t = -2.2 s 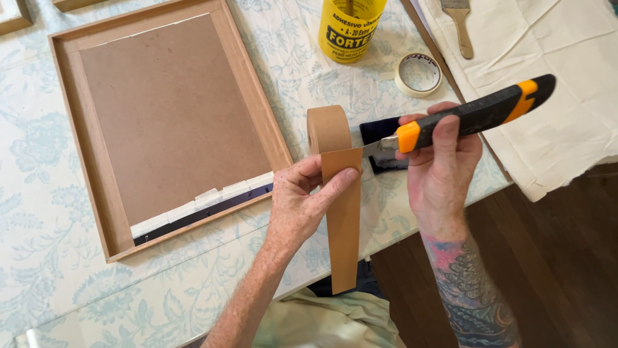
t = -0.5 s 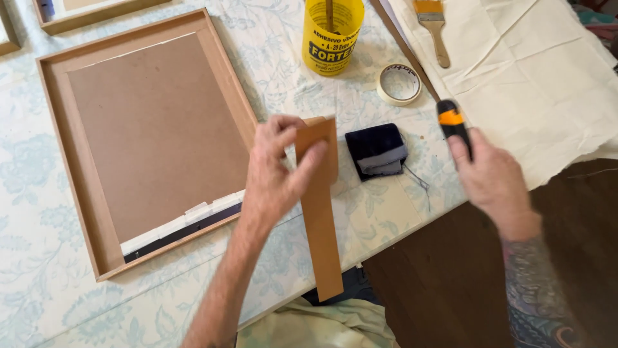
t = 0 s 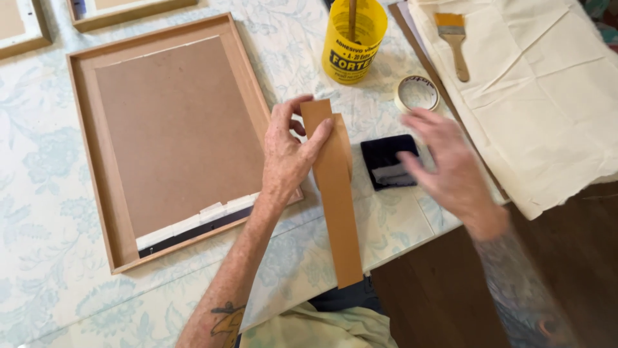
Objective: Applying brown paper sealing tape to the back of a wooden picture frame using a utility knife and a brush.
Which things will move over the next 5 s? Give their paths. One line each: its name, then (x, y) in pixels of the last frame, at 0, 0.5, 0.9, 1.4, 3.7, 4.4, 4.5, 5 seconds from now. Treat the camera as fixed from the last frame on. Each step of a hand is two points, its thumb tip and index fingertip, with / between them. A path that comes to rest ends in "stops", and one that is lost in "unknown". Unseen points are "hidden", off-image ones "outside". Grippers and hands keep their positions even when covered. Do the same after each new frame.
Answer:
strip of brown paper tape: (336, 193) (251, 247) (216, 300) (213, 295) (213, 295) (223, 291) (207, 299) (232, 291)
roll of brown paper tape: (342, 145) (303, 138) (305, 122) (310, 112) stops
black foam brush with wooden handle: (352, 20) (352, 20) (352, 20) (352, 20) (423, 95) (275, 253) (248, 275) (157, 324)
left hand: (327, 122)/(310, 98) (157, 248)/(134, 254) (123, 317)/(85, 314) (305, 175)/(264, 108) (278, 138)/(264, 94) (132, 345)/(119, 327) (128, 344)/(119, 333) (130, 339)/(131, 331)
right hand: (400, 157)/(404, 120) (326, 127)/(318, 97) (310, 114)/(319, 96) (355, 3)/outside (452, 98)/(435, 91) (281, 250)/(278, 244) (251, 275)/(250, 268) (156, 332)/(149, 320)

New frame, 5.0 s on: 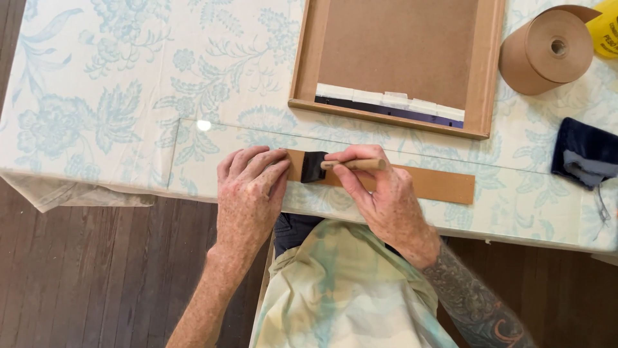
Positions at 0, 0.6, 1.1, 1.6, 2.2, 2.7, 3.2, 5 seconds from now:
strip of brown paper tape: (398, 180) (375, 177) (399, 179) (385, 175) (389, 174) (391, 176) (329, 182) (407, 177)
black foam brush with wooden handle: (340, 165) (507, 196) (351, 163) (517, 187) (533, 199) (465, 158) (231, 158) (580, 67)
left hand: (286, 167)/(289, 162) (288, 171)/(291, 164) (287, 170)/(289, 163) (287, 171)/(290, 164) (285, 170)/(289, 165) (418, 237)/(402, 201) (435, 231)/(401, 218) (402, 197)/(403, 199)
right hand: (340, 171)/(344, 156) (504, 197)/(512, 189) (348, 173)/(353, 156) (506, 187)/(510, 181) (531, 201)/(537, 193) (456, 165)/(454, 154) (235, 169)/(244, 154) (488, 96)/(479, 93)

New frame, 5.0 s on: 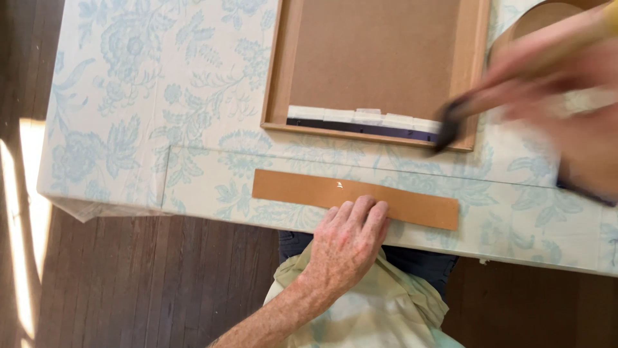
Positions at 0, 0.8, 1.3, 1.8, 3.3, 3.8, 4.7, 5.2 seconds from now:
strip of brown paper tape: (354, 195) (330, 198) (375, 189) (393, 169) (411, 44) (372, 117) (373, 124) (372, 123)
black foam brush with wooden handle: (517, 77) (237, 140) hidden hidden outside hidden hidden hidden
left hand: (381, 209)/(380, 211) (366, 217)/(377, 209) (369, 202)/(372, 197) (374, 189)/(369, 180) (251, 151)/(233, 114) (269, 103)/(276, 77) (260, 112)/(265, 83) (261, 114)/(265, 85)
right hand: (433, 110)/(422, 107) (238, 145)/(242, 124) unknown

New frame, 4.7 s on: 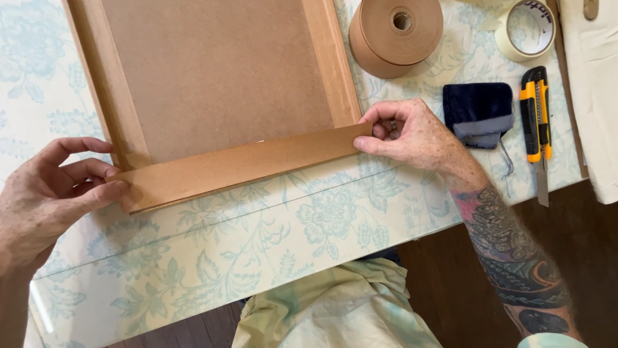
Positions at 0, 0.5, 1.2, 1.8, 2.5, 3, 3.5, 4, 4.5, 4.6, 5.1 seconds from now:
strip of brown paper tape: (249, 165) (248, 165) (247, 164) (246, 163) (259, 163) (261, 161) (259, 163) (259, 164) (259, 164) (261, 164) (257, 167)
left hand: (119, 188)/(109, 149) (121, 190)/(111, 152) (117, 190)/(107, 151) (116, 191)/(107, 151) (126, 194)/(113, 161) (113, 196)/(93, 169) (114, 199)/(93, 172) (125, 213)/(100, 174) (124, 212)/(109, 196) (134, 223)/(128, 213) (108, 219)/(110, 224)
right hand: (356, 146)/(359, 140) (356, 147)/(358, 137) (364, 126)/(379, 114) (365, 145)/(382, 127) (376, 147)/(388, 125) (391, 140)/(403, 115) (389, 142)/(401, 117) (386, 144)/(400, 118) stops

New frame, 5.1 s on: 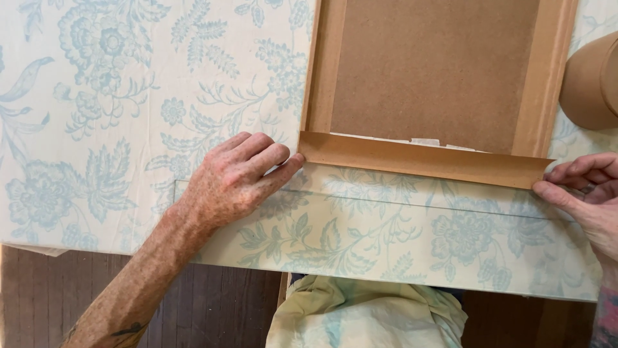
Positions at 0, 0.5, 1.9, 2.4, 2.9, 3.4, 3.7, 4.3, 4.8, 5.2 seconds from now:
strip of brown paper tape: (421, 159) (422, 161) (428, 154) (426, 155) (421, 155) (422, 155) (417, 159) (425, 154) (437, 154) (435, 153)
left hand: (292, 153)/(295, 159) (294, 152)/(294, 160) (347, 181)/(366, 160) (364, 177)/(373, 158) (346, 178)/(346, 156) (346, 180)/(340, 157) (316, 175)/(313, 158) (317, 171)/(305, 119) (327, 33)/outside (325, 36)/(316, 6)
right hand: (539, 189)/(570, 169) (540, 190)/(573, 168) (419, 199)/(415, 187) (410, 194)/(396, 185) (420, 209)/(419, 188) (428, 217)/(441, 185) (489, 228)/(524, 191) (545, 194)/(571, 154) (615, 72)/(609, 63) (606, 74)/(591, 66)

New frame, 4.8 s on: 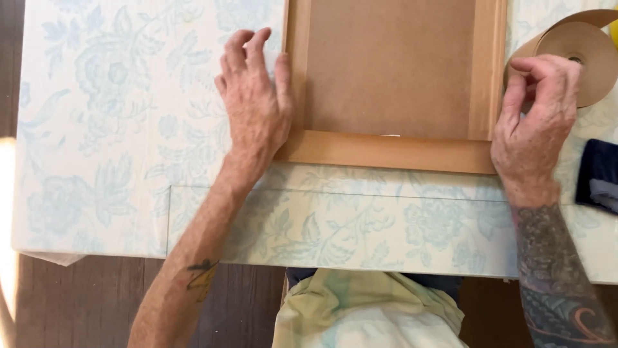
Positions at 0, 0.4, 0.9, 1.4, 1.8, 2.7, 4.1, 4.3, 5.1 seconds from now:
strip of brown paper tape: (388, 152) (388, 152) (387, 150) (389, 150) (386, 148) (376, 152) (380, 149) (386, 150) (382, 161)
left hand: (283, 58)/(267, 32) (283, 60)/(274, 37) (281, 80)/(265, 51) (298, 191)/(283, 143) (282, 191)/(279, 144) (282, 100)/(261, 55) (231, 55)/(200, 20) (284, 66)/(254, 24) (275, 311)/(297, 307)
right hand: (523, 70)/(517, 63) (517, 72)/(506, 67) (523, 76)/(512, 68) (281, 208)/(274, 168) (314, 207)/(310, 162) (529, 108)/(533, 89) (515, 74)/(511, 54) (519, 75)/(514, 54) (533, 313)/(491, 318)

